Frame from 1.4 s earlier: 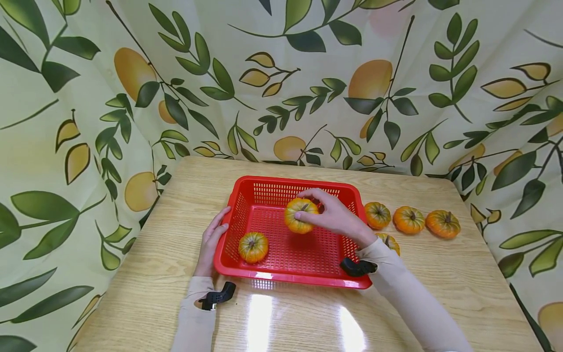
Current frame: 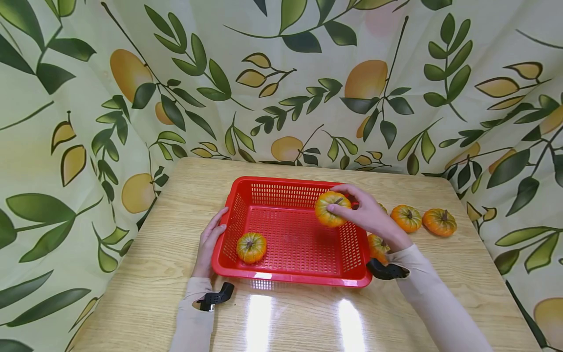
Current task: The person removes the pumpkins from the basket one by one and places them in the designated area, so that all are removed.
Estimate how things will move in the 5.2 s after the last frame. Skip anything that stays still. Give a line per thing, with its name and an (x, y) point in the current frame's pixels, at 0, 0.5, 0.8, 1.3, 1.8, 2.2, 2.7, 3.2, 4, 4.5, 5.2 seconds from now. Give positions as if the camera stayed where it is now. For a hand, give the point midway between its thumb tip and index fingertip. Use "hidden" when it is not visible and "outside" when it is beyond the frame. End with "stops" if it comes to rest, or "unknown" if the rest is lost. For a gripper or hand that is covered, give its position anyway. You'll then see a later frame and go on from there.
small orange pumpkin: (333, 209) (343, 208) (349, 210) (361, 211) (378, 211) (396, 213) (414, 216) (427, 221) (431, 229) (427, 237) (421, 245)
right hand: (333, 200) (344, 200) (351, 200) (363, 201) (384, 202) (404, 205) (423, 209) (436, 214) (441, 225) (439, 232) (432, 240)

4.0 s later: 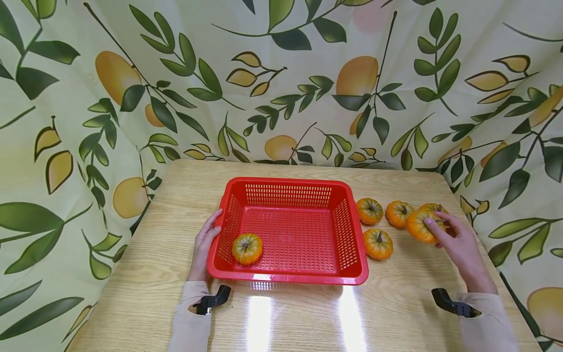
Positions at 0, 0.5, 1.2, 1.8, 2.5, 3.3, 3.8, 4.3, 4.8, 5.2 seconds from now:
small orange pumpkin: (425, 225) (421, 233) (416, 241) (411, 242) stops
right hand: (435, 219) (433, 227) (427, 235) (424, 237) (425, 239) (425, 239) (436, 234) (433, 208) (406, 186) (388, 176)

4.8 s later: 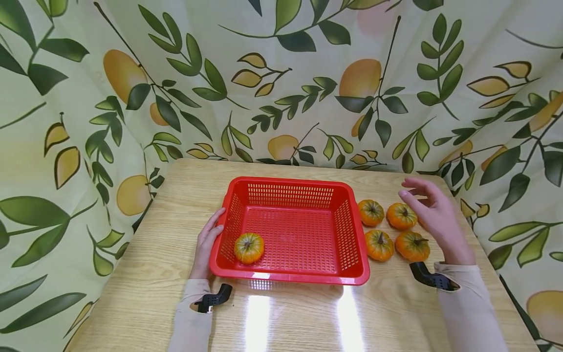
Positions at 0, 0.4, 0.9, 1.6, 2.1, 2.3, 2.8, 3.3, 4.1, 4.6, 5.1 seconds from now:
right hand: (408, 188) (390, 178) (362, 170) (327, 170) (303, 176) (296, 179) (278, 184) (260, 197) (244, 225) (242, 238) (241, 248)

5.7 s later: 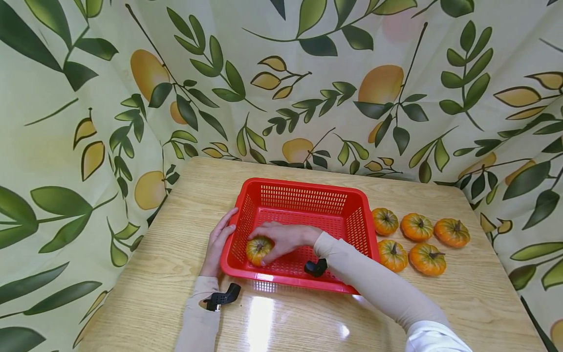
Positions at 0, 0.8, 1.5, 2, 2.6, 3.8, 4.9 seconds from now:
small orange pumpkin: (259, 250) (261, 250) (266, 248) (269, 245) (271, 241) (298, 214) (332, 208)
right hand: (256, 255) (257, 257) (261, 259) (263, 256) (264, 251) (286, 218) (320, 213)

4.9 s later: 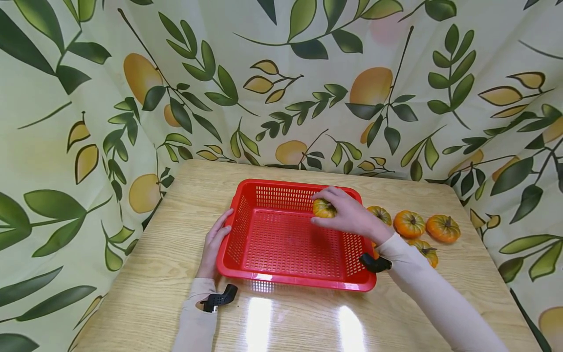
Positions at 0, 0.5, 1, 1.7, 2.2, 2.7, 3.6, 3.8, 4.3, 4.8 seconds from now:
small orange pumpkin: (325, 207) (343, 206) (358, 208) (373, 210) (391, 210) (407, 212) (434, 218) (439, 219) (449, 223) (455, 231)
right hand: (314, 211) (333, 208) (348, 207) (368, 209) (385, 208) (401, 210) (430, 214) (436, 215) (445, 219) (453, 226)

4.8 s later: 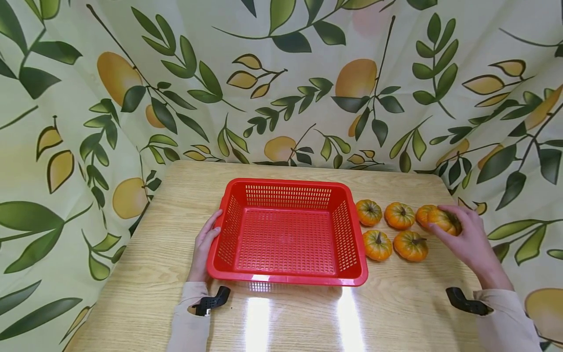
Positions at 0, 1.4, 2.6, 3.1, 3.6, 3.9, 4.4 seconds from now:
small orange pumpkin: (443, 222) (452, 242) (447, 248) stops
right hand: (441, 217) (452, 237) (448, 244) (446, 245) (446, 244) (446, 242) (453, 240)

